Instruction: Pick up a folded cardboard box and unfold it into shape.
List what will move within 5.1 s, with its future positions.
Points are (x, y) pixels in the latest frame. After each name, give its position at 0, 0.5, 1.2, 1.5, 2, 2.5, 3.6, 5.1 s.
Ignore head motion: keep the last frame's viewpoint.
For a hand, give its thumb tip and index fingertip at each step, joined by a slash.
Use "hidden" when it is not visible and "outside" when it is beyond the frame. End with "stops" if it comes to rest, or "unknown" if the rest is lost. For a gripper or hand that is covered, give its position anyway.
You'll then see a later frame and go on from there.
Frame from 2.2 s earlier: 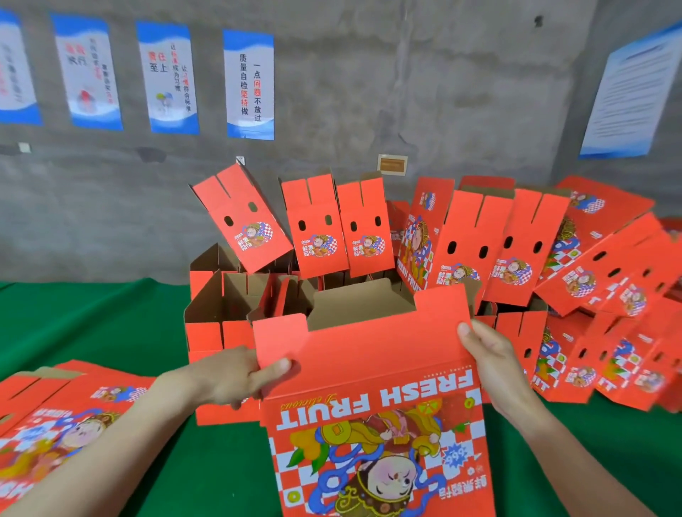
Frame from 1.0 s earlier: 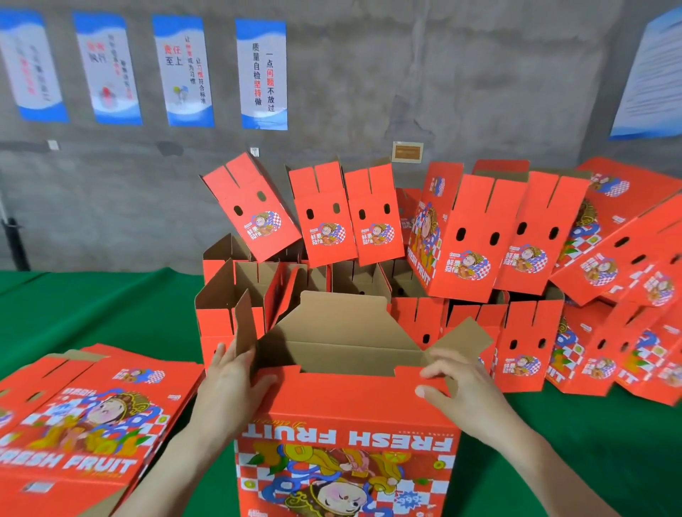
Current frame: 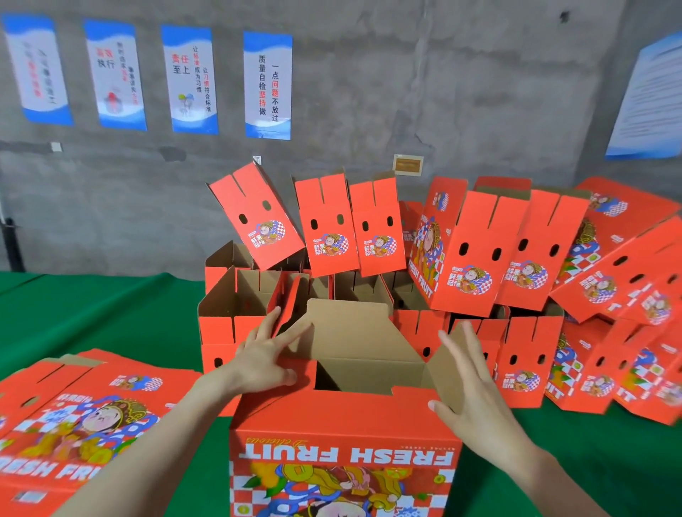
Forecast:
red Fresh Fruit cardboard box: (343, 426) (346, 432) (342, 451) (343, 450) (344, 452) (343, 458) (340, 464) (434, 238)
left hand: (294, 378)/(310, 320) (303, 377)/(310, 318) (321, 394)/(322, 356) (321, 399)/(318, 351) (320, 400)/(317, 348) (283, 373)/(275, 371) (222, 381)/(243, 400) (350, 301)/(342, 268)
right hand: (426, 401)/(434, 328) (406, 396)/(399, 397) (390, 379)/(385, 352) (384, 393)/(376, 355) (380, 394)/(375, 353) (395, 372)/(382, 357) (454, 437)/(437, 400) (436, 271)/(417, 242)

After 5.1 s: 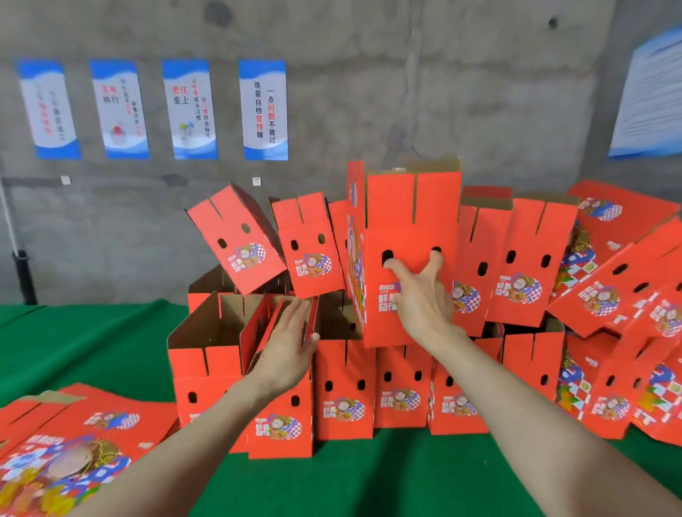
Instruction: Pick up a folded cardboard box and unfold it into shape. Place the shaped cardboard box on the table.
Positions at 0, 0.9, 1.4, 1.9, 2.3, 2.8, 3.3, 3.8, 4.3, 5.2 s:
red Fresh Fruit cardboard box: (403, 256) (406, 274) (407, 262) stops
red Fresh Fruit cardboard box: (69, 453) (69, 453) (69, 453) (69, 453) outside outside (7, 423) (195, 431) (322, 446) (334, 445)
left hand: (315, 328)/(307, 293) (328, 350)/(335, 314) (118, 416)/(121, 380) outside outside outside outside (45, 380)/outside (189, 400)/(193, 380) (214, 415)/(222, 393)
right hand: (407, 292)/(386, 261) (384, 316)/(352, 284) (319, 324)/(321, 293) (92, 483)/(94, 452) outside outside/(66, 516) (111, 403)/(100, 425) (292, 349)/(284, 343) (452, 376)/(442, 362) (362, 408)/(365, 407)

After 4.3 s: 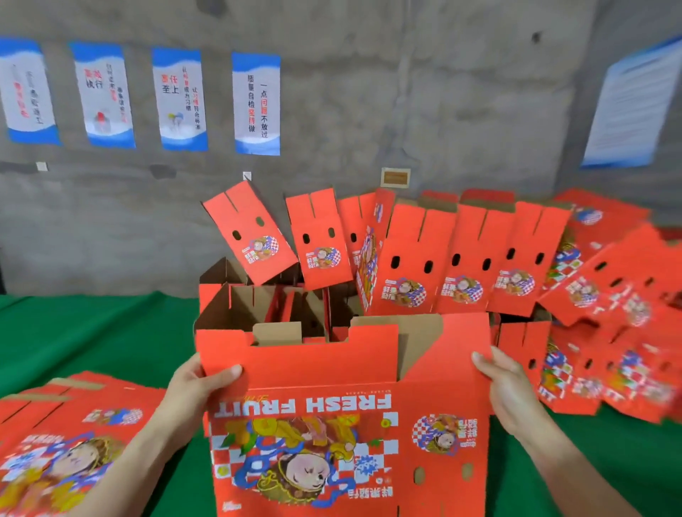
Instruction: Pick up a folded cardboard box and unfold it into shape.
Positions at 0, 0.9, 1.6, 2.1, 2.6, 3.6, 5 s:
red Fresh Fruit cardboard box: (346, 421) (358, 418) (366, 413) (353, 429) (354, 454) (352, 452) (345, 469)
left hand: (239, 376)/(237, 359) (266, 387)/(266, 370) (289, 394)/(304, 383) (281, 335)/(266, 382) (267, 398)/(261, 382) (294, 409)/(286, 342) (294, 376)/(314, 348)
right hand: (470, 354)/(460, 343) (397, 380)/(398, 380) (434, 343)/(428, 362) (436, 362)/(435, 393) (433, 402)/(466, 434) (349, 399)/(363, 353) (418, 394)/(411, 404)

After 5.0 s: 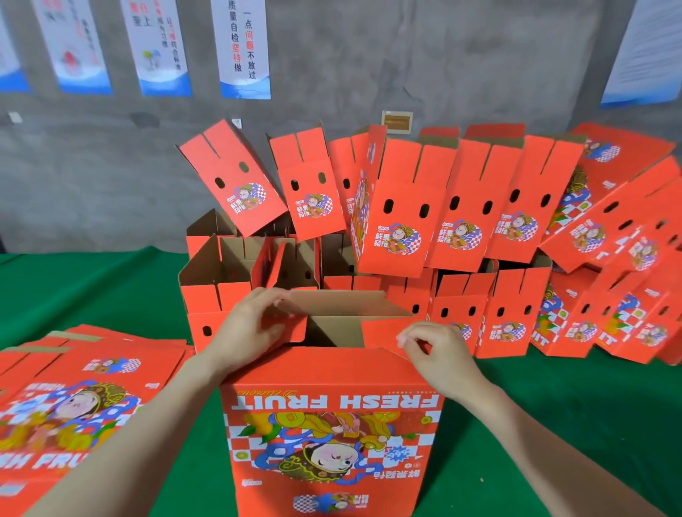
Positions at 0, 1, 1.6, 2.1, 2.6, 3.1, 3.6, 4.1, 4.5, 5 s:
red Fresh Fruit cardboard box: (332, 410) (335, 418) (336, 416) (328, 413) (339, 395) (310, 376) (338, 393) (326, 236) (336, 196) (346, 207)
left hand: (278, 324)/(297, 296) (310, 354)/(303, 313) (288, 332)/(279, 297) (264, 327)/(249, 360) (216, 315)/(238, 347) (220, 425)/(230, 405) (271, 417)/(268, 417) (282, 286)/(270, 262) (299, 247)/(289, 215) (287, 246)/(293, 215)
right hand: (405, 339)/(398, 349) (372, 350)/(368, 311) (373, 342)/(372, 311) (412, 386)/(415, 413) (446, 357)/(429, 351) (400, 454)/(402, 416) (423, 468)/(421, 438) (357, 299)/(360, 268) (328, 238)/(320, 208) (333, 222)/(319, 193)

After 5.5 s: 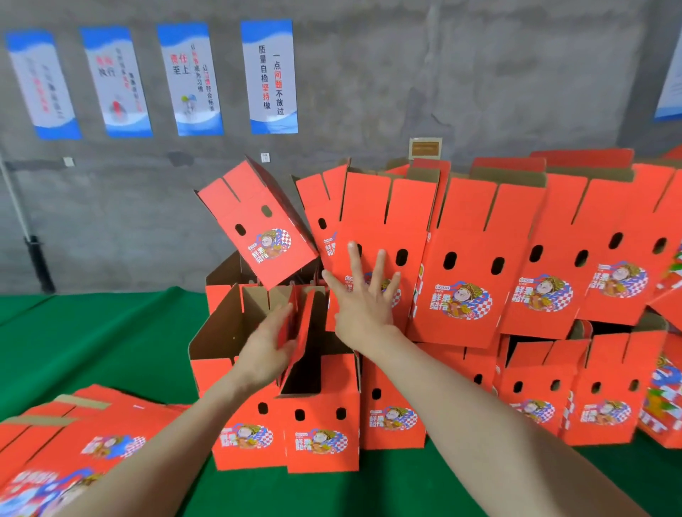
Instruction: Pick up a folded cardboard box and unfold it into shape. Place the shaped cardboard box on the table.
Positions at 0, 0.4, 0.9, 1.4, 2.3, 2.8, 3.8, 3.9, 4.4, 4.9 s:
red Fresh Fruit cardboard box: (69, 453) (69, 453) outside outside (59, 454) (272, 479) outside outside outside outside
left hand: (292, 341)/(291, 302) (127, 433)/(119, 388) outside outside outside (92, 423)/(86, 406) (231, 463)/(236, 432) (231, 474)/(235, 437) (304, 442)/(307, 459) (298, 429)/(282, 477)
right hand: (348, 310)/(324, 267) (233, 337)/(234, 303) outside outside (181, 440)/(174, 430) (407, 448)/(403, 422) (444, 453)/(461, 433) (446, 461)/(456, 472) (559, 435)/(524, 435) (636, 486)/(587, 488)

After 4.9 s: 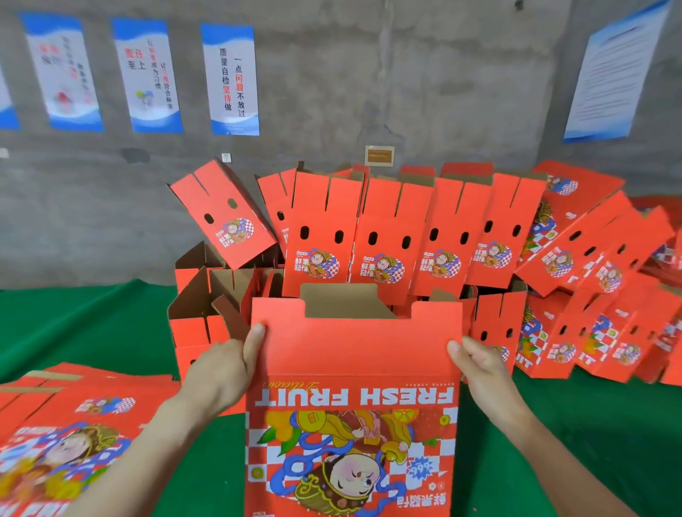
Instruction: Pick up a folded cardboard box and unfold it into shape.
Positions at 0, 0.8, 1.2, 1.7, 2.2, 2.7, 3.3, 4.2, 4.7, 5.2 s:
red Fresh Fruit cardboard box: (354, 410) (354, 433) (353, 426) (352, 429) (350, 430) (352, 436) (348, 447) (348, 454) (344, 466) (350, 439)
left hand: (260, 327)/(249, 367) (275, 376)/(258, 366) (277, 388)/(270, 345) (292, 394)/(301, 365) (300, 367)/(307, 304) (310, 330)/(305, 313) (328, 388)/(310, 353) (330, 386)/(315, 350) (263, 369)/(265, 373) (251, 373)/(268, 393)
right hand: (448, 345)/(434, 359) (428, 380)/(454, 396) (419, 384)/(437, 397) (418, 383)/(429, 373) (417, 388)/(422, 317) (414, 373)/(414, 384) (381, 369)/(376, 343) (375, 376)/(376, 342) (412, 345)/(405, 343) (437, 421)/(431, 441)

